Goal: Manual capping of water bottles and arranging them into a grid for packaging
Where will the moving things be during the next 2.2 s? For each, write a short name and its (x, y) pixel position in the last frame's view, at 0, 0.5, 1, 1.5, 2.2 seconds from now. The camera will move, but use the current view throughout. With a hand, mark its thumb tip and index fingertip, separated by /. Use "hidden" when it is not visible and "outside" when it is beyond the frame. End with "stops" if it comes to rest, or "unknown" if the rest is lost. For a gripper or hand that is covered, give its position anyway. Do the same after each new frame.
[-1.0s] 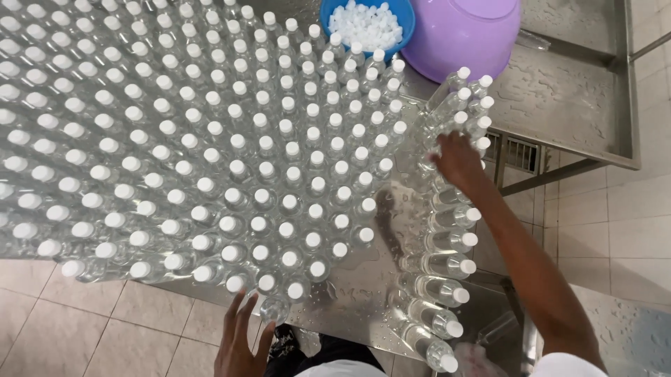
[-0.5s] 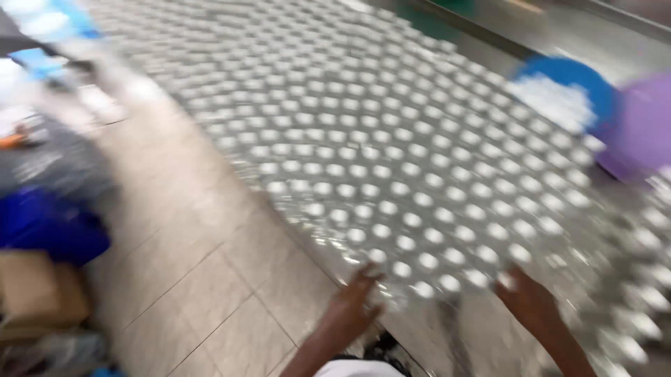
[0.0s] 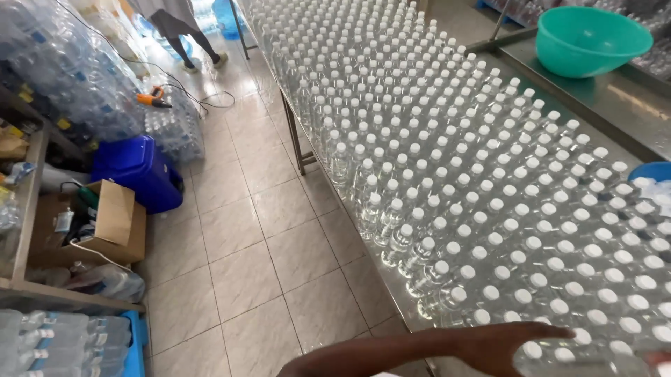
clear water bottle with white cap: (550, 354) (492, 267) (494, 262) (498, 259) (476, 269)
left hand: outside/(572, 334) (504, 296)/(507, 295) (505, 286)/(503, 287) (509, 304)/(496, 278) (483, 294)/(482, 299)
right hand: (630, 356)/(623, 336) (610, 314)/(605, 297) (627, 376)/(609, 347) (602, 339)/(595, 313) (568, 340)/(557, 321)

